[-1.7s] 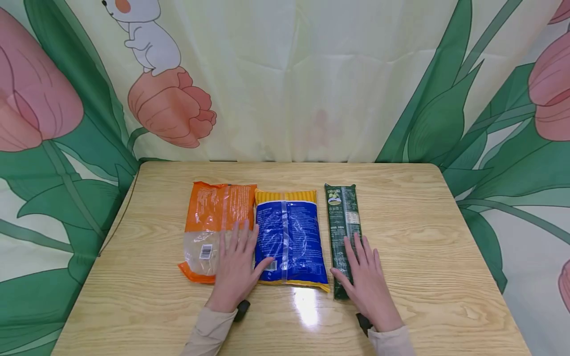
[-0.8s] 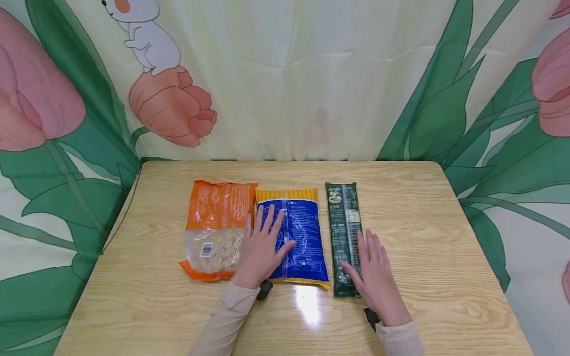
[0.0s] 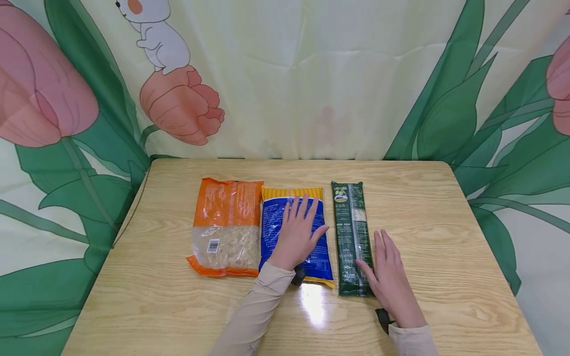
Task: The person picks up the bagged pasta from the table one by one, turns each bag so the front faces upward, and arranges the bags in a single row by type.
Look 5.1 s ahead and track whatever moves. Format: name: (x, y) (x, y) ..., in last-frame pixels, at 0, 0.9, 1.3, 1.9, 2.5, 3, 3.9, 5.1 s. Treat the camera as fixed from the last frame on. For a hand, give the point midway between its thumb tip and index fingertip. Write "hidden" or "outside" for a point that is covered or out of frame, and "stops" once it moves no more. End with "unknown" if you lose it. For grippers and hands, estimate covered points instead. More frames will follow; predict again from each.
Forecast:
left hand: (325, 212) (344, 198) (344, 193) (344, 192) (343, 195) (345, 195) stops

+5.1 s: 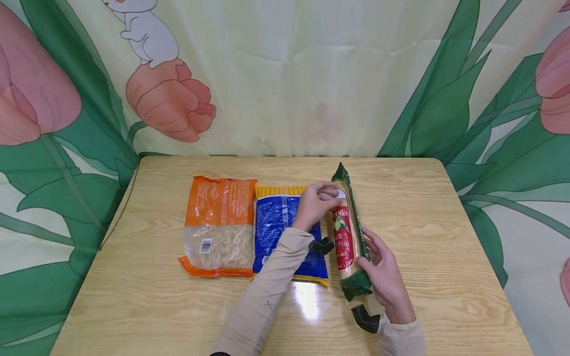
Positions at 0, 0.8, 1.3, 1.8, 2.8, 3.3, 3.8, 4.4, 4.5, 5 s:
left hand: (344, 193) (337, 198) (333, 192) (335, 193) (348, 197) (352, 201) (353, 204) (334, 196) (328, 194) (299, 188)
right hand: (362, 243) (364, 244) (362, 245) (363, 248) (377, 248) (379, 250) (379, 250) (362, 240) (358, 240) (338, 245)

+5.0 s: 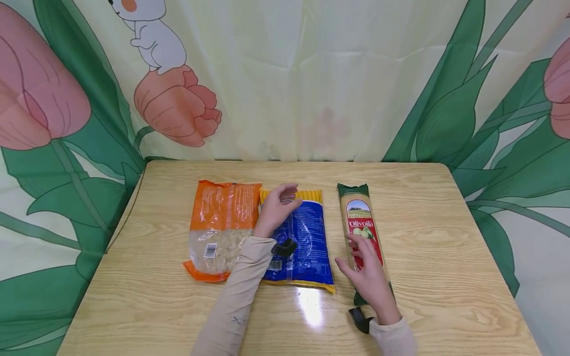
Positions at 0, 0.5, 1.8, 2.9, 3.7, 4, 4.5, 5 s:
left hand: (304, 193) (281, 193) (275, 196) (281, 187) (290, 183) (293, 186) (306, 191) (293, 200)
right hand: (343, 250) (328, 253) (328, 253) (328, 253) (309, 239) (310, 237) (318, 239) (318, 246)

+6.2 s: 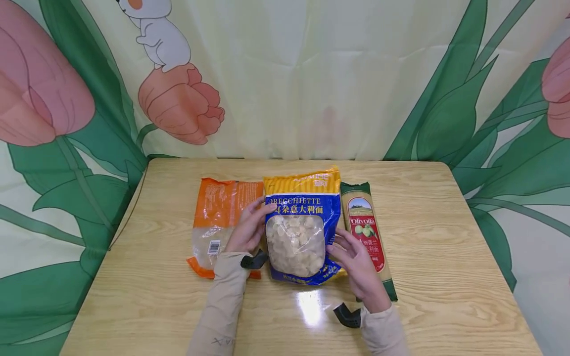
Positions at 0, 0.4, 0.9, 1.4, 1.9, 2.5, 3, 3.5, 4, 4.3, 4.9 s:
left hand: (275, 202) (272, 199) (266, 196) (264, 190) (267, 188) (264, 189) (268, 189) (270, 187) (274, 188) (275, 190) (263, 193)
right hand: (333, 240) (326, 243) (327, 243) (326, 251) (322, 256) (331, 260) (333, 262) (338, 261) (338, 260) (339, 262) (335, 258)

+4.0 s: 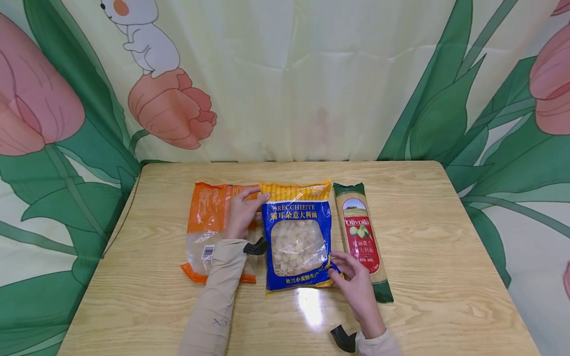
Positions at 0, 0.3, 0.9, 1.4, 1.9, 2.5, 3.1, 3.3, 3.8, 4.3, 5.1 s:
left hand: (268, 191) (268, 193) (257, 196) (226, 199) (197, 199) (191, 202) (196, 207) (196, 204) (196, 197) (195, 192) (207, 194)
right hand: (333, 262) (334, 264) (329, 260) (291, 258) (252, 259) (237, 272) (245, 264) (248, 264) (249, 263) (247, 261) (230, 243)

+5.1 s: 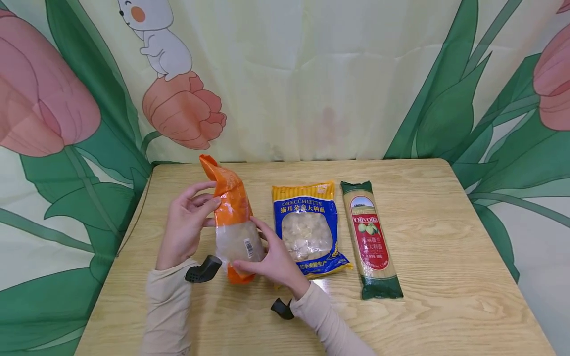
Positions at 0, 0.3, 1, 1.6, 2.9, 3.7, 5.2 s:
orange and clear pasta bag: (235, 222) (239, 221) (245, 219) (244, 223) (244, 212) (238, 219) (231, 229)
left hand: (222, 191) (231, 193) (220, 199) (235, 213) (215, 193) (206, 195) (200, 196)
right hand: (243, 239) (249, 237) (261, 236) (260, 239) (271, 235) (266, 241) (261, 252)

